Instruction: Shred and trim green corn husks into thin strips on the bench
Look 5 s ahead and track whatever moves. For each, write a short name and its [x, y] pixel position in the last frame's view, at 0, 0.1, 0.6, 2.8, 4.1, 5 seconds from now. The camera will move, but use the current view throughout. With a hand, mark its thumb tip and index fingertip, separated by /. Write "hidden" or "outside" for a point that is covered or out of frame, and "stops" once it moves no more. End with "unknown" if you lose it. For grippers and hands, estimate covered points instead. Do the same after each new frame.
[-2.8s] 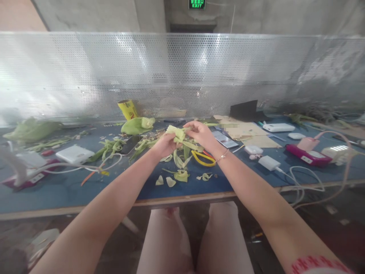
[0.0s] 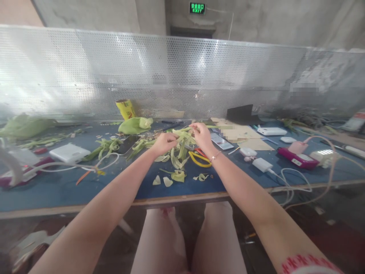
left hand: [180, 142]/[175, 146] [182, 140]/[179, 145] [177, 137]/[177, 142] [173, 130]/[171, 135] [176, 134]/[176, 137] [180, 132]/[177, 134]
right hand: [195, 130]/[190, 128] [194, 130]/[189, 128] [186, 128]/[188, 130] [189, 127]/[187, 130] [188, 128]/[185, 133] [186, 129]/[187, 131]

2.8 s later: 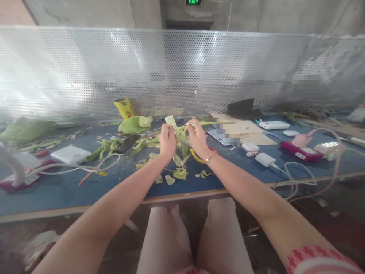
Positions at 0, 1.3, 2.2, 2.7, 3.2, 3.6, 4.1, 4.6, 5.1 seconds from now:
left hand: [173, 127]/[171, 133] [176, 132]/[176, 135] [180, 129]/[177, 132] [181, 134]/[179, 136] [180, 134]/[180, 128] [180, 134]/[178, 132] [180, 133]/[177, 135] [179, 138]/[178, 138] [174, 128]/[171, 134]
right hand: [189, 124]/[187, 127] [188, 125]/[185, 130] [186, 126]/[187, 128] [190, 123]/[192, 125] [193, 120]/[195, 123] [194, 120]/[196, 122] [193, 120]/[193, 128] [188, 141]/[182, 137] [179, 140]/[184, 146]

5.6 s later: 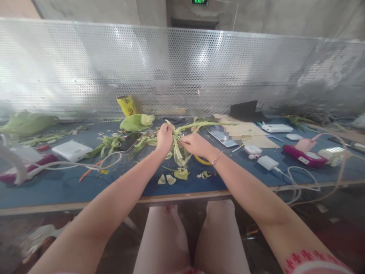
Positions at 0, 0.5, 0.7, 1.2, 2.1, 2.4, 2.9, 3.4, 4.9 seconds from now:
pale green corn husk piece: [175, 135] [178, 133] [179, 135] [177, 134] [179, 137] [184, 131] [184, 128] [187, 129] [189, 129]
left hand: [170, 126]/[168, 132] [180, 125]/[175, 132] [182, 129]/[177, 136] [174, 126]/[173, 132] [179, 125]/[176, 130] [180, 126]/[175, 133] [185, 137]/[182, 136] [191, 136]/[185, 135] [191, 136]/[185, 128]
right hand: [179, 143]/[189, 149] [182, 140]/[180, 143] [183, 143]/[180, 145] [181, 140]/[180, 143] [180, 139]/[179, 143] [185, 137]/[182, 130] [182, 133]/[185, 134] [188, 126]/[188, 133] [191, 125]/[196, 132]

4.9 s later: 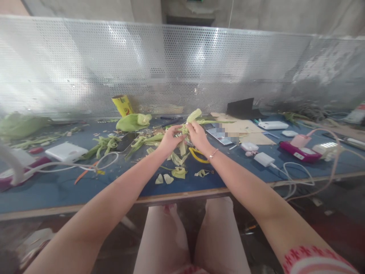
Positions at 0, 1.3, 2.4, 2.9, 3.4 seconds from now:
left hand: [188, 135]/[182, 127] [184, 138]/[184, 121] [183, 136]/[181, 119] stops
right hand: [187, 123]/[193, 131] [186, 125]/[188, 132] [186, 122]/[184, 128] stops

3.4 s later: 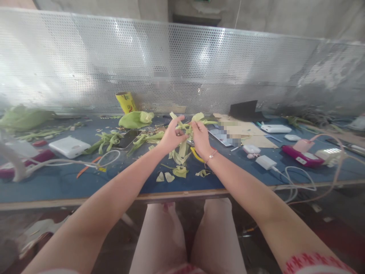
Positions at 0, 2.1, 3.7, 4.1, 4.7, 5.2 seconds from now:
pale green corn husk piece: [186, 126] [186, 126] [186, 126] [185, 126] [181, 137] [178, 136]
left hand: [188, 136]/[186, 117] [185, 136]/[185, 121] [185, 132]/[178, 113] [184, 132]/[178, 117] [177, 142]/[177, 140] [176, 140]/[175, 137]
right hand: [193, 122]/[189, 126] [188, 122]/[185, 128] [194, 119]/[193, 126] [193, 120]/[190, 127] [182, 134]/[185, 139] [178, 136]/[180, 140]

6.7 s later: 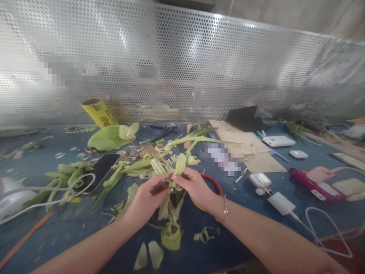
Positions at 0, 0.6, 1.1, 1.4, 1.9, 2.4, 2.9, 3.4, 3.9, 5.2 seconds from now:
pale green corn husk piece: [174, 177] [174, 176] [175, 175] [175, 175] [174, 176] [169, 172] [161, 174] [161, 173] [164, 175] [169, 196]
left hand: [172, 189]/[172, 178] [172, 191]/[174, 176] [175, 193]/[174, 173] [175, 190]/[173, 171] [174, 189]/[172, 171] [164, 180]/[163, 167] [154, 173]/[154, 166] [153, 172]/[138, 161] [166, 183]/[161, 170] [173, 196]/[170, 197]
right hand: [172, 177]/[175, 183] [173, 176]/[180, 183] [174, 172]/[182, 182] [174, 171]/[181, 181] [176, 170]/[183, 180] [179, 176]/[177, 172] [175, 184]/[173, 177] [177, 175]/[177, 172] [173, 180]/[175, 180] [160, 218]/[153, 214]

